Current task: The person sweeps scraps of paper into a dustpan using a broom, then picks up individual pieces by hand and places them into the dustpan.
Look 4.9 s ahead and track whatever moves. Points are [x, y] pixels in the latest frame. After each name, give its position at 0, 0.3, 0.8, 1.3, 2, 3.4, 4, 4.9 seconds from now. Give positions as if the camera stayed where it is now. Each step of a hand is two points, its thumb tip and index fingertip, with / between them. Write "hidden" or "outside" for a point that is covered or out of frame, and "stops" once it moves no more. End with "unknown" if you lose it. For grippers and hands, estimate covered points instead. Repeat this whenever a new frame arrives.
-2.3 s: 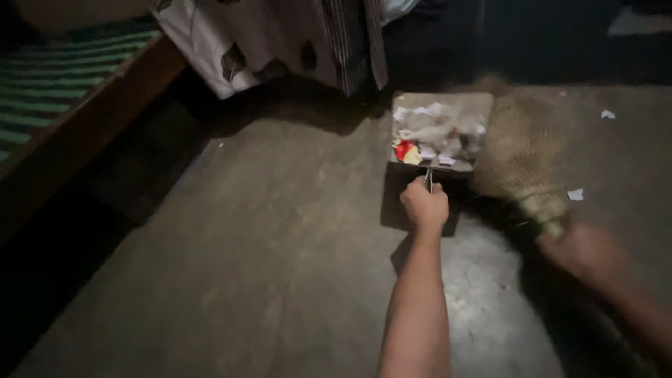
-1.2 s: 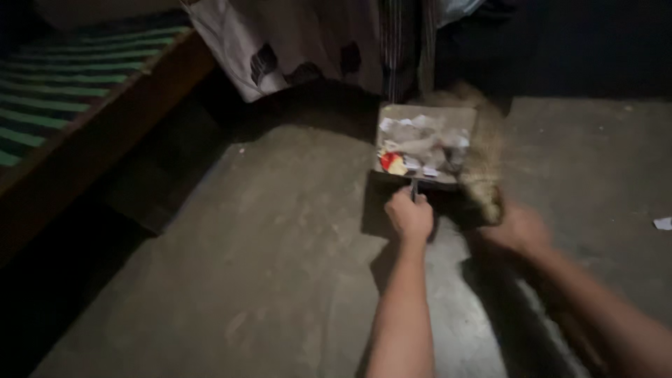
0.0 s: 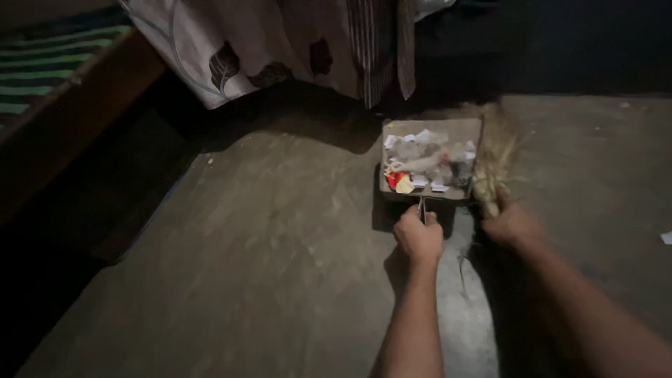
dark dustpan with loop handle: [429, 160] [443, 139] [414, 156] [421, 187] [421, 174] [646, 146] [658, 176] [659, 170]
straw hand broom: [487, 184] [537, 183] [459, 211] [486, 181] [529, 194] [659, 295] [669, 319] [649, 351]
left hand: [433, 213]/[426, 211] [446, 197]/[437, 197] [420, 213]/[412, 215] [428, 237]/[422, 238] [434, 231]/[424, 229] [629, 233]/[610, 230] [617, 246]/[601, 235] [637, 243]/[622, 235]
right hand: [486, 223]/[499, 187] [521, 228]/[543, 194] [448, 248]/[453, 211] [486, 214]/[493, 185] [528, 243]/[533, 214] [664, 346]/[664, 294] outside outside

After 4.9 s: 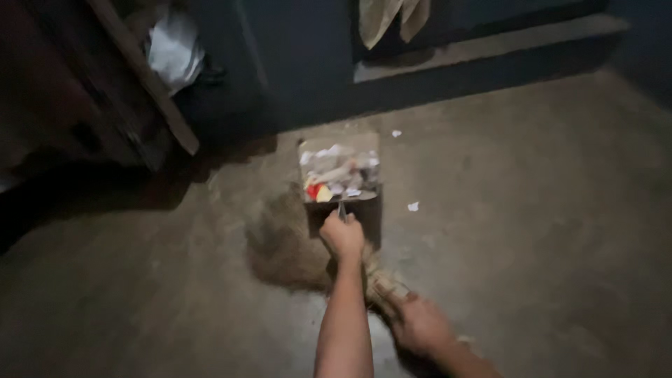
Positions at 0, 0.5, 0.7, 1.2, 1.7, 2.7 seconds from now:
dark dustpan with loop handle: [340, 170] [389, 175] [392, 173] [357, 197] [370, 203] [371, 210]
straw hand broom: [373, 275] [454, 246] [446, 280] [469, 250] [479, 229] [549, 188]
left hand: [351, 214]/[345, 212] [385, 221]/[377, 216] [392, 223]/[385, 221] [361, 242]/[355, 240] [376, 243]/[373, 244] [514, 216]/[509, 227]
right hand: [395, 320]/[380, 291] [461, 286]/[465, 252] [460, 327]/[458, 287] [477, 287]/[475, 255] [481, 269]/[489, 238] [520, 210]/[534, 212]

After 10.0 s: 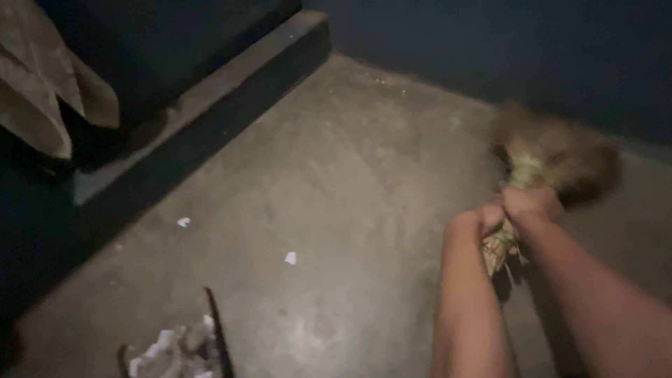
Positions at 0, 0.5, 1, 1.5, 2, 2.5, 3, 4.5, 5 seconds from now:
straw hand broom: [525, 173] [522, 211] [405, 191] [413, 164] [492, 174] [442, 180] [402, 160] [387, 139] [308, 211]
left hand: [491, 223]/[484, 243] [496, 235]/[491, 244] [396, 222]/[397, 237] [415, 184]/[417, 202] [503, 189]/[498, 206] [435, 205]/[432, 220] [404, 181]/[404, 199] [390, 162]/[397, 171] [328, 240]/[344, 244]
right hand: [508, 198]/[525, 206] [501, 229]/[521, 232] [392, 216]/[409, 214] [404, 182]/[418, 185] [482, 192]/[502, 192] [432, 198]/[449, 190] [397, 183]/[404, 164] [384, 161]/[386, 138] [319, 230]/[320, 218]

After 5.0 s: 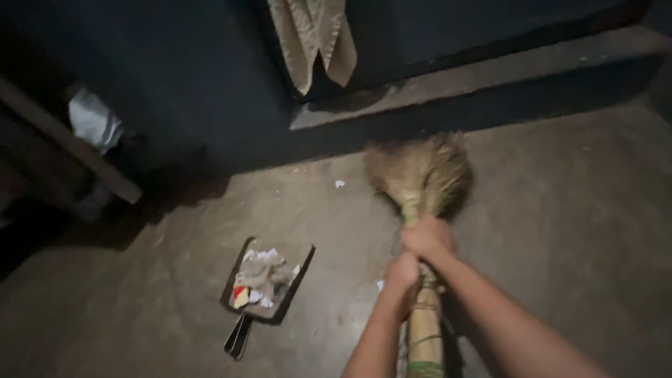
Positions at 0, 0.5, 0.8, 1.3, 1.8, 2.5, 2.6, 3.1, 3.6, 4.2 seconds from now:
straw hand broom: [415, 208] [605, 186] [599, 194] [469, 194] [373, 226] [448, 216] [426, 213] [314, 236] [281, 259] [173, 297]
left hand: [415, 244]/[430, 257] [585, 224]/[604, 242] [581, 225]/[595, 231] [457, 226]/[471, 234] [368, 263]/[391, 276] [440, 252]/[450, 267] [420, 252]/[432, 266] [325, 269]/[338, 281] [300, 306]/[322, 303] [209, 316]/[232, 311]
right hand: [413, 231]/[424, 221] [583, 211]/[604, 219] [579, 214]/[606, 195] [461, 217]/[472, 203] [372, 254]/[381, 223] [443, 238]/[457, 210] [422, 238]/[435, 211] [315, 258]/[321, 233] [282, 302]/[276, 256] [190, 317]/[187, 302]

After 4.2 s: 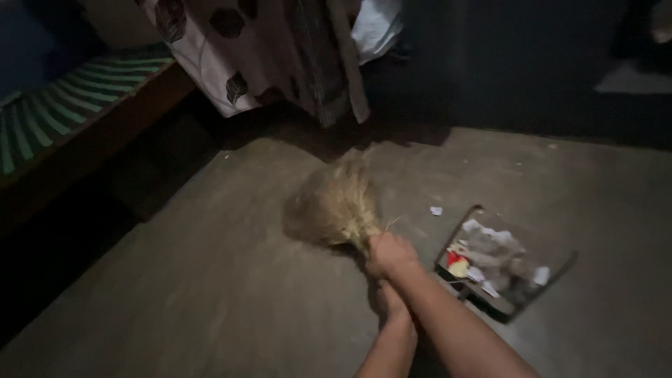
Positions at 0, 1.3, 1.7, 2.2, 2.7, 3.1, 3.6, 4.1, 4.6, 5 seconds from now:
straw hand broom: [363, 230] [372, 176] [343, 156] [394, 171] [434, 190] [323, 182] [341, 174] [338, 173] [235, 187] [208, 183]
left hand: [393, 268]/[410, 275] [350, 214]/[353, 215] [323, 185]/[329, 195] [393, 206]/[402, 217] [412, 227]/[413, 245] [321, 229]/[330, 239] [344, 198]/[354, 209] [322, 200]/[331, 213] [241, 217]/[257, 228] [212, 209]/[221, 218]
right hand: [374, 259]/[373, 242] [343, 196]/[361, 190] [316, 175]/[336, 155] [378, 189]/[387, 172] [400, 207]/[423, 200] [295, 203]/[311, 184] [323, 190]/[335, 179] [322, 193]/[341, 176] [225, 209]/[234, 187] [202, 200]/[212, 186]

